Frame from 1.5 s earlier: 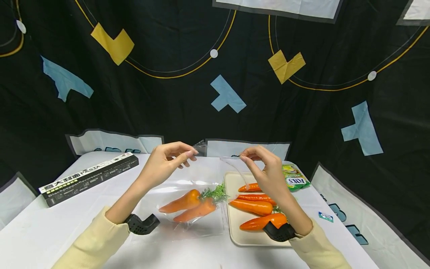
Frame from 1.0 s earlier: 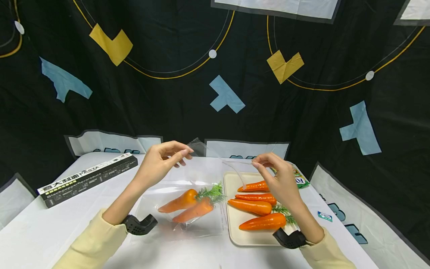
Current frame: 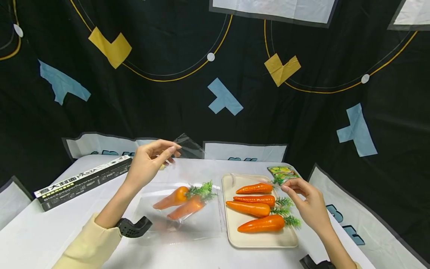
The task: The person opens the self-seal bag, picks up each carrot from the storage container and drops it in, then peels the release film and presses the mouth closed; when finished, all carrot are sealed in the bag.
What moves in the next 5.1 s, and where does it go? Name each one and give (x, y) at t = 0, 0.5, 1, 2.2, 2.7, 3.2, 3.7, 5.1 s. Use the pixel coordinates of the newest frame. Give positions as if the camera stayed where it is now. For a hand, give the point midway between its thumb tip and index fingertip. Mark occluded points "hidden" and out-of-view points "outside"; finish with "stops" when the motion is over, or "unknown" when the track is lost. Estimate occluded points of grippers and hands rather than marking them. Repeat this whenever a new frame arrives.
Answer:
clear self-seal bag with two carrots: (180, 190) (178, 190) (178, 189) (170, 187) (172, 190) stops
thin clear release film strip: (255, 179) (262, 185) (261, 188) (296, 190) (308, 185) (315, 193) (319, 199) (309, 222)
right hand: (277, 187) (285, 192) (295, 198) (308, 199) (317, 196) (320, 199) (319, 206) (311, 217)

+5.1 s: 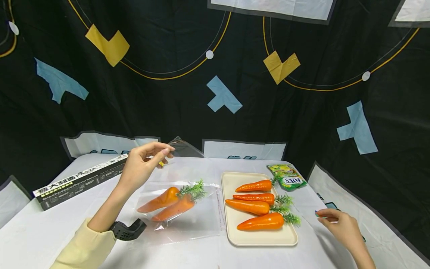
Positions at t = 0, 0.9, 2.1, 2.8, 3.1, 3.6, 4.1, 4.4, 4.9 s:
clear self-seal bag with two carrots: (171, 190) (182, 186) (195, 186) (200, 190) (199, 192) stops
left hand: (167, 150) (180, 145) (175, 148) (170, 156) (170, 157) (168, 161) (166, 158) (170, 161) (169, 165)
right hand: (311, 215) (268, 190) (231, 170) (234, 164) (234, 164) (234, 167) (234, 169) (233, 169) (229, 171)

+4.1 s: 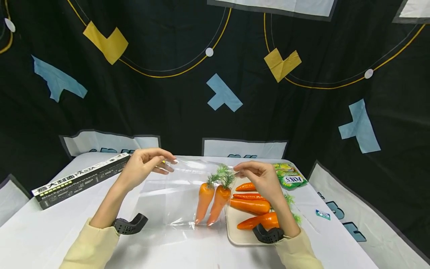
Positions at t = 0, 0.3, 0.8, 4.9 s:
right hand: (233, 168) (233, 168) (229, 171) (126, 200)

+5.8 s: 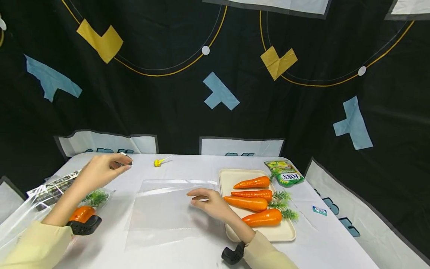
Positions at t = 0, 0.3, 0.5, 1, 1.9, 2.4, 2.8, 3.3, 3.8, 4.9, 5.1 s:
left hand: (128, 166) (163, 185) (181, 198) (187, 211) (192, 205) (197, 201) (194, 192) (192, 188) (193, 188) (193, 192) (194, 192)
right hand: (185, 197) (205, 191) (211, 188) (211, 195) (209, 202) (211, 199) (213, 200) (214, 195) (231, 182) (257, 181) (258, 182)

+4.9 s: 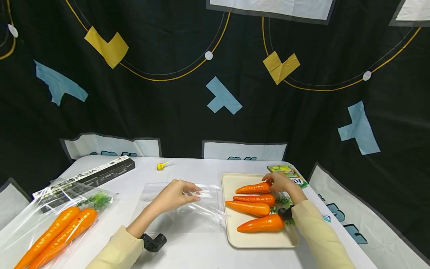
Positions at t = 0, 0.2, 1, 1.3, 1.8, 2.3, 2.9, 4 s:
orange carrot with green top: (255, 188) (255, 188) (247, 176) (236, 190) (230, 193) (234, 198) (214, 204) (209, 210)
right hand: (260, 185) (260, 187) (252, 179) (243, 191) (238, 194) (242, 197) (219, 203) (223, 196)

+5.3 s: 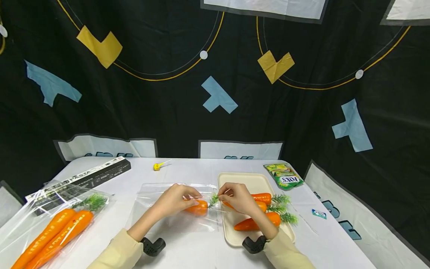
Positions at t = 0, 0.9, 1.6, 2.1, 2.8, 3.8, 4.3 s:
orange carrot with green top: (259, 198) (259, 198) (259, 198) (254, 197) (254, 186) (222, 206) (211, 209)
right hand: (214, 196) (232, 190) (260, 194) (259, 197) (259, 184) (228, 202) (216, 207)

